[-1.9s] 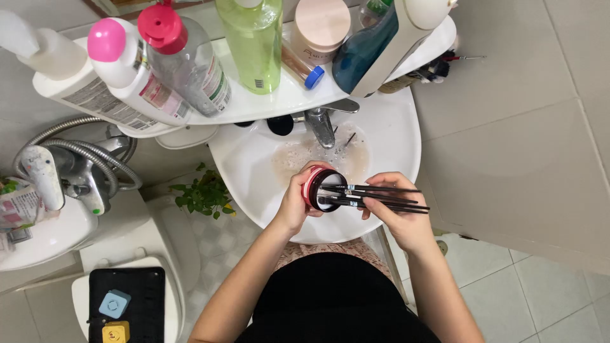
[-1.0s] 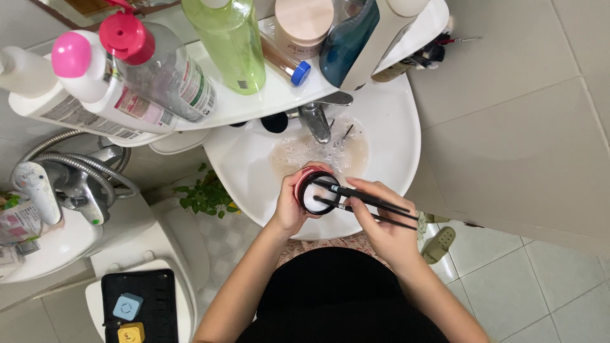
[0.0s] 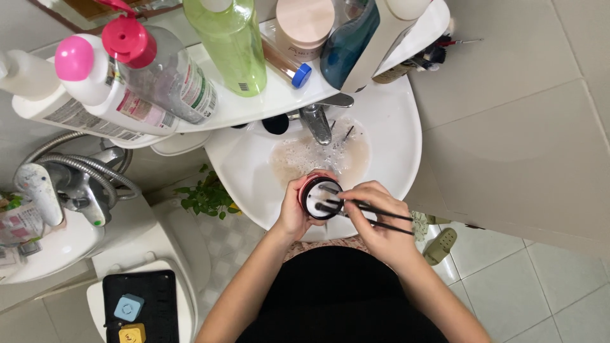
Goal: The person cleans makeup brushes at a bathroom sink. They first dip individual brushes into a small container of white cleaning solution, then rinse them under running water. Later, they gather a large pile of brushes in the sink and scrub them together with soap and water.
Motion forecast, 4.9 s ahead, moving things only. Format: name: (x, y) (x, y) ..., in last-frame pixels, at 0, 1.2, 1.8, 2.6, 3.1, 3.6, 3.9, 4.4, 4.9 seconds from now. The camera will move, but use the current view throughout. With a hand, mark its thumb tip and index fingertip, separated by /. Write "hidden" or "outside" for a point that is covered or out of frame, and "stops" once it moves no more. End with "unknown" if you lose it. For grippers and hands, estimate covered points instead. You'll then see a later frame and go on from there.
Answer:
small red jar of white brush soap: (321, 196) (318, 195) (324, 200) (320, 191) (304, 186) (291, 206) (294, 214) stops
bunch of black makeup brushes: (366, 211) (365, 202) (358, 216) (334, 213) (337, 183) (337, 183) (337, 183) (340, 182) (339, 178)
slim black makeup brush: hidden hidden hidden (351, 198) (394, 160) (427, 111) (436, 50) hidden hidden
left hand: (304, 175)/(332, 180) (303, 173)/(329, 180) (309, 179)/(329, 190) (306, 174)/(312, 194) (289, 172)/(301, 188) (275, 192)/(283, 209) (278, 200)/(288, 215) (272, 208)/(288, 215) (275, 204)/(291, 213)
right hand: (348, 206)/(342, 196) (339, 201)/(347, 162) (344, 210)/(329, 169) (333, 192)/(322, 169) (387, 150)/(380, 151) (407, 86)/(421, 97) (436, 27)/(429, 52) (343, 185)/(353, 176) (344, 189)/(345, 201)

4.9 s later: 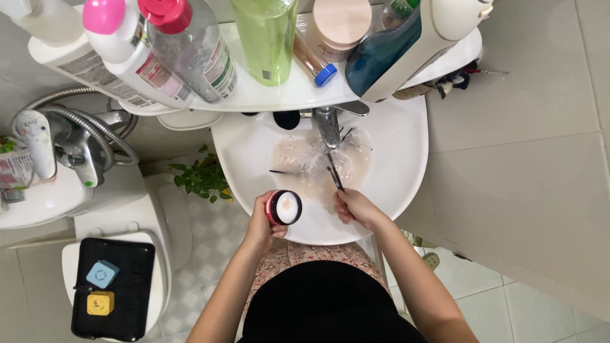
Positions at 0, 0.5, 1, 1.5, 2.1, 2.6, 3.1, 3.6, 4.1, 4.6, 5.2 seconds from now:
small red jar of white brush soap: (284, 208) (291, 193) (267, 180) (287, 165) (279, 181) (267, 205) (273, 203) (263, 197) (258, 208) (262, 197) (271, 195)
bunch of black makeup brushes: (336, 177) (334, 190) (318, 184) (311, 196) (481, 98) (487, 74) (465, 76) hidden hidden hidden hidden
black makeup brush with round fluffy head: hidden hidden hidden hidden hidden hidden hidden hidden (310, 167) (317, 158) (328, 161)
left hand: (268, 193)/(282, 204) (276, 175)/(287, 191) (247, 163)/(280, 162) (265, 150)/(293, 145) (260, 171)/(287, 167) (246, 195)/(274, 189) (254, 193)/(281, 188) (244, 185)/(271, 182) (238, 197)/(264, 190) (242, 187)/(267, 181) (249, 186)/(271, 181)
right hand: (339, 190)/(337, 201) (347, 218)/(333, 219) (338, 209)/(322, 206) (317, 213)/(311, 211) (462, 86)/(459, 89) (474, 53)/(472, 64) (464, 58)/(465, 63) (375, 136)/(383, 131) (326, 171)/(315, 161) (328, 169)/(322, 165) (330, 166)/(330, 154)

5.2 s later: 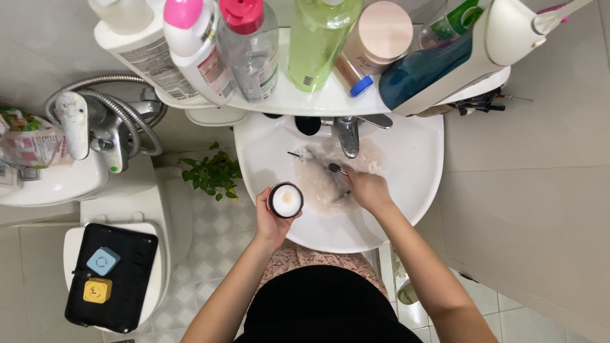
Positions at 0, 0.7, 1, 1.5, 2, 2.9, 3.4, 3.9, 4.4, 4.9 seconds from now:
small red jar of white brush soap: (286, 200) (315, 185) (314, 182) (310, 180) (312, 175) (314, 180) (313, 178) (315, 182) (308, 187) (299, 197)
black makeup brush with round fluffy head: (343, 172) (343, 206) (338, 191) (333, 187) (338, 186) (332, 196) (333, 195) (335, 198) (458, 166) (472, 105)
left hand: (266, 189)/(287, 187) (319, 184)/(314, 162) (301, 162)/(319, 164) (297, 160)/(314, 166) (299, 153)/(318, 160) (305, 158)/(322, 166) (303, 156)/(320, 165) (305, 160)/(316, 176) (297, 165)/(308, 182) (287, 178)/(299, 190)
right hand: (346, 178)/(345, 166) (344, 214)/(343, 208) (344, 197)/(345, 192) (344, 199)/(332, 188) (347, 199)/(350, 192) (334, 203)/(335, 200) (339, 200)/(343, 201) (342, 203)/(344, 216) (439, 142)/(436, 143) (462, 108)/(478, 100)

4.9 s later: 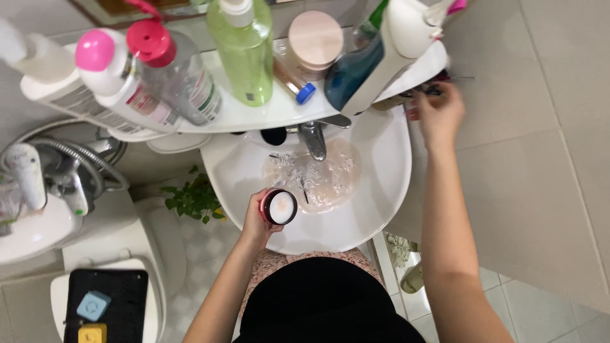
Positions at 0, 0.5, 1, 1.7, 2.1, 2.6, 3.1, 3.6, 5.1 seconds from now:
small red jar of white brush soap: (278, 207) (262, 215) (260, 211) (279, 197) (278, 200) (276, 200) (280, 202) (283, 203) (288, 202)
small black eyeshadow brush: hidden (307, 183) (305, 182) (297, 211) (292, 211) (295, 206) (293, 214) (297, 213) (305, 211)
left hand: (264, 190)/(277, 199) (243, 201)/(261, 204) (243, 197)/(258, 209) (264, 177)/(286, 180) (264, 180)/(285, 185) (263, 179)/(279, 194) (267, 179)/(283, 197) (270, 180)/(287, 200) (277, 178)/(294, 196)
right hand: (419, 94)/(434, 84) (299, 188)/(314, 168) (314, 190)/(312, 190) (301, 216)/(300, 211) (299, 216)/(302, 215) (301, 217)/(309, 218) (300, 221)/(308, 219) (301, 225)/(301, 218) (310, 220)/(314, 218)

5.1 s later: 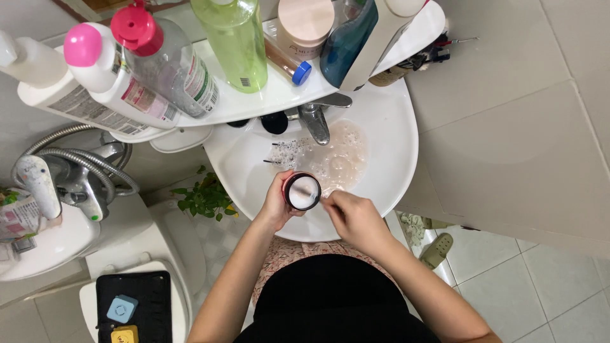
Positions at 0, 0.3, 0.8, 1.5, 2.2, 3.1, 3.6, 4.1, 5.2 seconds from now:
small red jar of white brush soap: (302, 191) (307, 190) (303, 189) (283, 206) (271, 220) (274, 217) (290, 207) (285, 217) (270, 232)
small black eyeshadow brush: (320, 197) (323, 196) (379, 192) (436, 68) hidden hidden hidden hidden hidden
thin black makeup brush: hidden hidden hidden hidden (311, 164) (345, 161) (428, 122) (443, 60) hidden
bunch of thin black makeup brushes: hidden hidden hidden hidden hidden (284, 165) (284, 165) (284, 165) (298, 174)
left hand: (289, 169)/(307, 185) (293, 169)/(307, 187) (288, 169)/(302, 185) (268, 188)/(280, 204) (254, 205)/(270, 215) (257, 201)/(278, 207) (274, 189)/(292, 198) (270, 199)/(288, 210) (250, 219)/(271, 220)
right hand: (326, 206)/(329, 204) (331, 206)/(335, 206) (376, 201)/(367, 194) (420, 66)/(430, 56) (315, 174)/(309, 148) (361, 165)/(347, 165) (437, 114)/(422, 119) (457, 51)/(452, 56) (298, 182)/(299, 180)

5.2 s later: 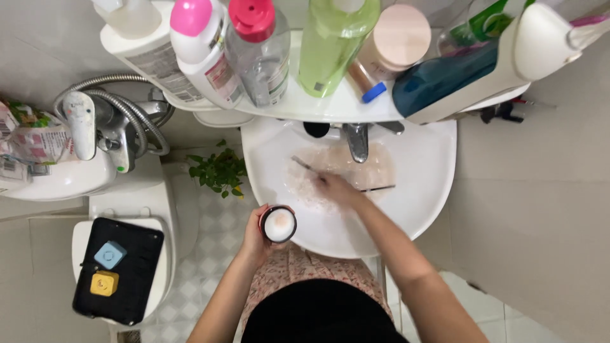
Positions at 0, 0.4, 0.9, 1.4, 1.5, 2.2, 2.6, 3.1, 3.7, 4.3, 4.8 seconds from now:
small red jar of white brush soap: (278, 224) (292, 207) (307, 194) (315, 193) (316, 195) (307, 183) (316, 185) (311, 181) (319, 183) (332, 195) (335, 201)
bunch of thin black makeup brushes: (319, 174) (353, 179) (359, 185) (363, 209) (364, 208) (356, 205) (361, 198) (389, 199) (362, 211) (371, 223) (370, 225)
left hand: (263, 205)/(283, 212) (281, 187)/(292, 204) (295, 175)/(306, 194) (305, 174)/(326, 178) (306, 176)/(327, 179) (291, 164)/(318, 168) (295, 173)/(320, 167) (294, 172)/(320, 173) (304, 168)/(320, 165) (316, 178)/(339, 180) (321, 180)/(343, 185)
right hand: (315, 181)/(316, 180) (345, 180)/(344, 191) (356, 183)/(341, 190) (354, 185)/(345, 204) (355, 186)/(345, 203) (358, 181)/(347, 190) (355, 187)/(350, 176) (416, 181)/(394, 199) (362, 215)/(348, 220) (408, 289)/(367, 220) (363, 210)/(365, 219)

